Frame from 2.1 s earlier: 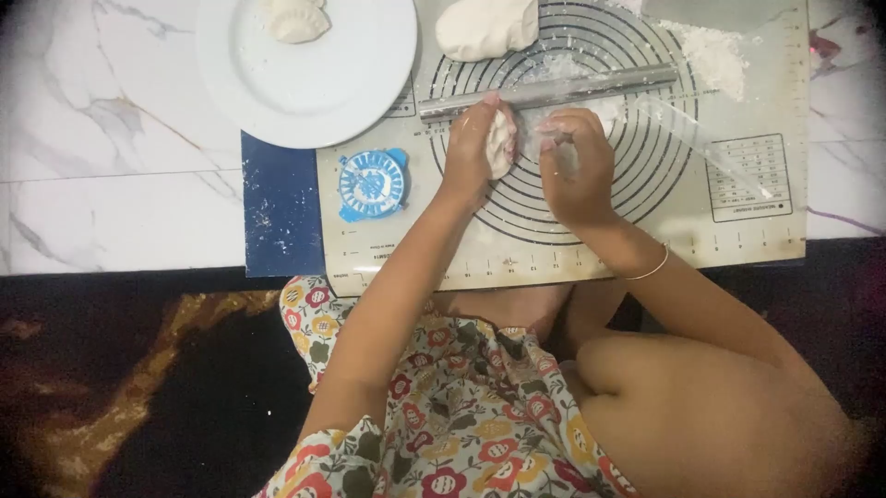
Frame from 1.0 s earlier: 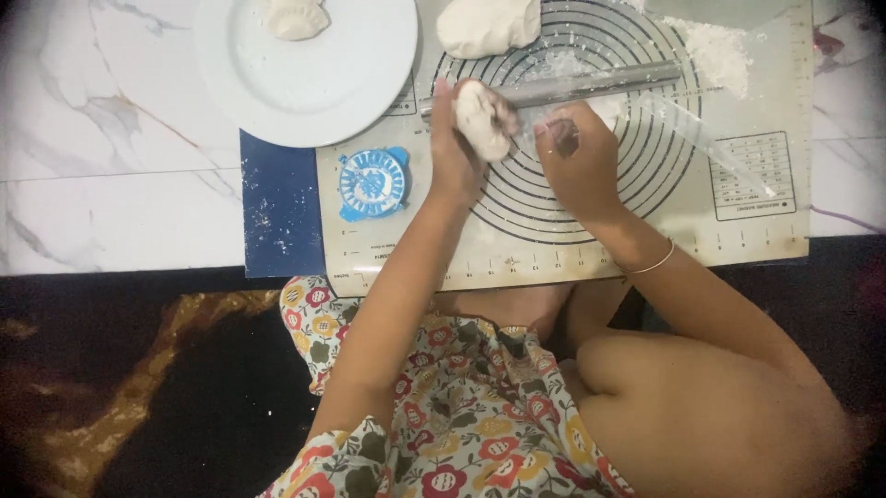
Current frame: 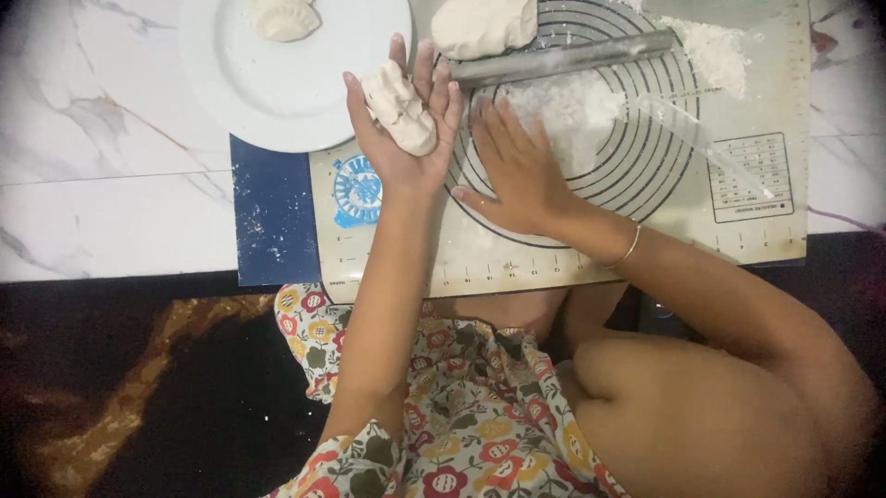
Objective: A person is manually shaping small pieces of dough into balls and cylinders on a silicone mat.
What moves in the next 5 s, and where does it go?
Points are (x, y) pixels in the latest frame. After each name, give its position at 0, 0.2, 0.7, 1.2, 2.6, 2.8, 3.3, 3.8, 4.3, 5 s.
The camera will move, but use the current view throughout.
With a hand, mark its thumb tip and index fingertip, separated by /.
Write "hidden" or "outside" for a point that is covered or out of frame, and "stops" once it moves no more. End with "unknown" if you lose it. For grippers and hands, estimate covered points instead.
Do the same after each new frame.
small piece of white dough: (400, 108) (401, 109) (443, 111) (508, 122) (574, 161) (571, 161) (558, 142) (522, 92) (456, 128) (464, 146)
left hand: (347, 81)/(397, 39) (352, 80)/(397, 43) (422, 70)/(442, 54) (516, 99)/(514, 79) (457, 90)/(495, 74) (466, 91)/(501, 76) (548, 144)/(541, 107) (488, 107)/(524, 87) (445, 102)/(473, 82) (446, 95)/(479, 119)
right hand: (456, 192)/(478, 116) (456, 209)/(453, 161) (502, 178)/(524, 107) (541, 126)/(546, 73) (590, 101)/(571, 154) (582, 104)/(568, 151) (578, 79)/(554, 119) (512, 110)/(526, 71) (509, 104)/(491, 85) (486, 90)/(488, 86)

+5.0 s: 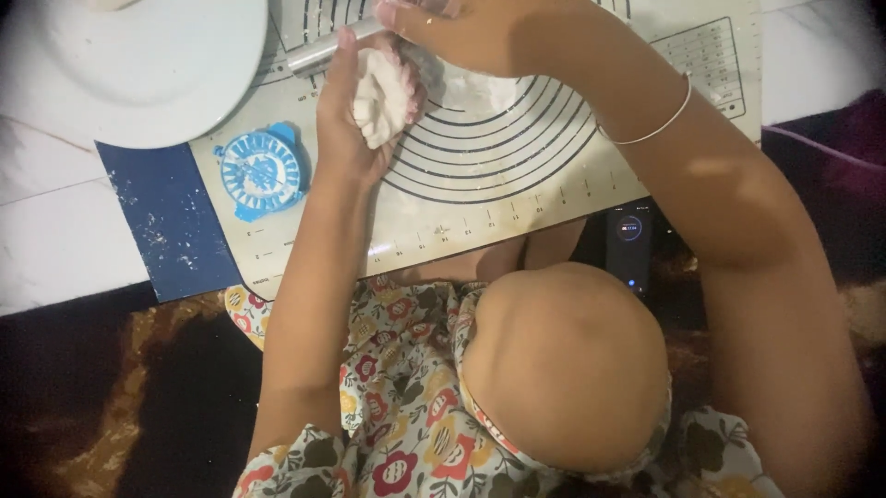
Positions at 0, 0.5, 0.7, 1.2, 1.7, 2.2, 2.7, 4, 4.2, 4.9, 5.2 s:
small piece of white dough: (381, 97) (374, 100) (371, 101) (372, 93) (415, 88) (466, 90) (482, 97) (450, 65) (452, 50) (491, 70) (489, 76)
left hand: (340, 34)/(392, 59) (331, 31)/(376, 85) (322, 34)/(371, 89) (319, 31)/(370, 78) (370, 113)/(402, 1) (325, 83)/(390, 14) (339, 77)/(405, 36) (300, 60)/(382, 32) (284, 61)/(374, 25) (281, 54)/(360, 21) (280, 51)/(361, 22)
right hand: (398, 17)/(409, 11) (391, 22)/(388, 20) (390, 26)/(388, 21) (413, 25)/(392, 34) (422, 48)/(397, 40) outside/(462, 77) (494, 7)/(475, 86) outside/(422, 43) (460, 12)/(436, 2) outside/(477, 42) outside/(476, 61)

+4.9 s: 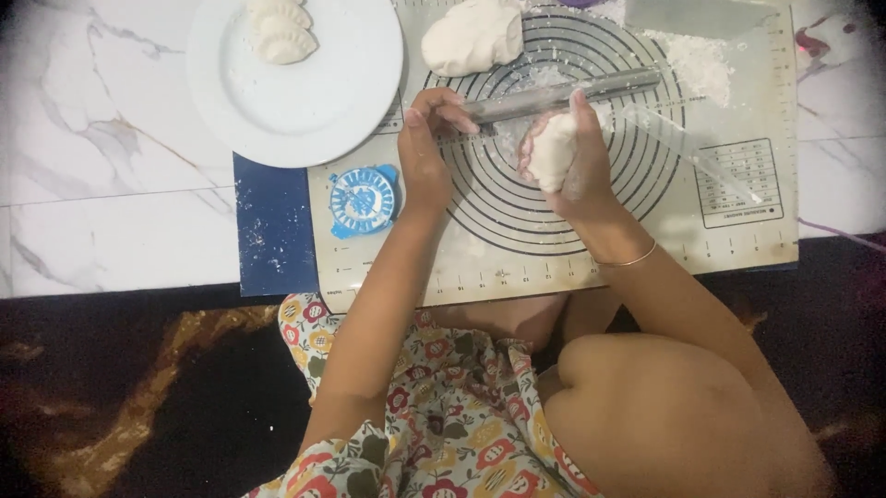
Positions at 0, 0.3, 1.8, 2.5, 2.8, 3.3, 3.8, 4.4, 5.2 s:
small piece of white dough: (554, 151) (552, 155) (561, 133) (529, 152) (527, 154) (521, 153) (519, 147) (514, 142) (516, 134)
right hand: (581, 93)/(546, 129) (574, 96)/(543, 142) (554, 146)/(563, 130) (503, 189)/(516, 129) (499, 163)/(513, 145) (504, 149)/(516, 141) (506, 139)/(518, 137) (503, 132)/(520, 133) (501, 122)/(518, 124)

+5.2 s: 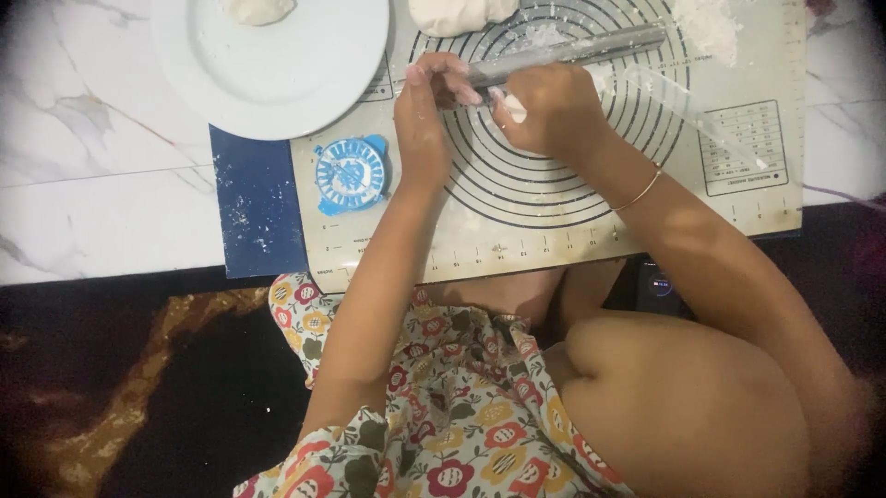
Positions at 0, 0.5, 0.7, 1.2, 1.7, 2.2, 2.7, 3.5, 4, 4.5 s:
small piece of white dough: (514, 108) (554, 102) (522, 101) (478, 102) (457, 119) (450, 123) (448, 125) (450, 128) (492, 144) (523, 155)
left hand: (407, 75)/(465, 67) (448, 75)/(483, 62) (464, 77)/(497, 41) (436, 59)/(506, 51) (410, 53)/(471, 100) (429, 74)/(458, 108) (428, 75)/(452, 111) (435, 79)/(455, 102) (505, 155)/(508, 144) (466, 146)/(504, 67)
right hand: (497, 95)/(516, 97) (585, 38)/(552, 57) (558, 93)/(532, 75) (530, 120)/(515, 73) (573, 97)/(559, 77) (571, 98)/(558, 87) (566, 100)/(556, 91) (561, 106)/(544, 96) (544, 116)/(496, 89) (526, 126)/(497, 121)

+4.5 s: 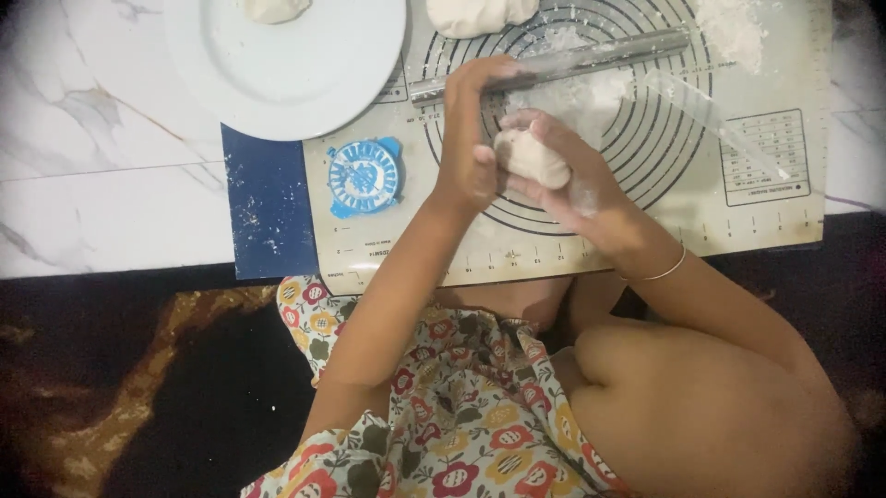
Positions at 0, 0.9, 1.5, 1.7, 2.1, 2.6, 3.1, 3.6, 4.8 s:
small piece of white dough: (533, 158) (567, 162) (570, 164) (572, 164) (573, 166) (571, 166) (569, 165) (567, 165) (586, 147)
left hand: (478, 148)/(517, 69) (521, 114)/(517, 87) (547, 164)/(557, 144) (547, 164)/(553, 147) (549, 158)/(552, 150) (550, 155)/(553, 144) (547, 150)/(542, 143) (544, 145)/(556, 121) (504, 122)/(523, 100)
right hand: (538, 128)/(508, 123) (578, 137)/(542, 116) (578, 147)/(562, 92) (576, 148)/(560, 96) (576, 149)/(563, 100) (571, 148)/(561, 102) (568, 149)/(558, 99) (566, 145)/(556, 100) (560, 163)/(559, 128)

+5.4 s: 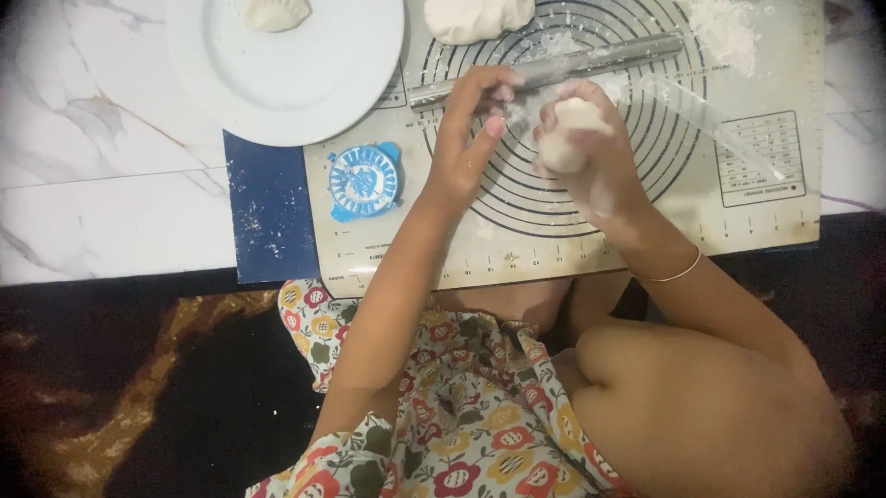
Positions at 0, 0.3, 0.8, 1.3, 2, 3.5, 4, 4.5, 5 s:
small piece of white dough: (570, 134) (555, 112) (526, 111) (439, 116) (420, 111) (431, 133) (430, 139) (431, 139) (437, 136)
left hand: (505, 122)/(519, 82) (504, 117)/(516, 54) (513, 122)/(506, 52) (380, 82)/(425, 56) (389, 80)/(395, 55) (375, 72)/(433, 108) (378, 77)/(431, 122) (374, 79)/(427, 122) (364, 85)/(446, 101)
right hand: (565, 132)/(562, 91) (582, 125)/(577, 68) (525, 144)/(558, 68) (510, 177)/(504, 119) (659, 100)/(669, 90) (760, 3)/(780, 15) outside/(777, 16) (758, 11)/(771, 18) (699, 42)/(711, 12)

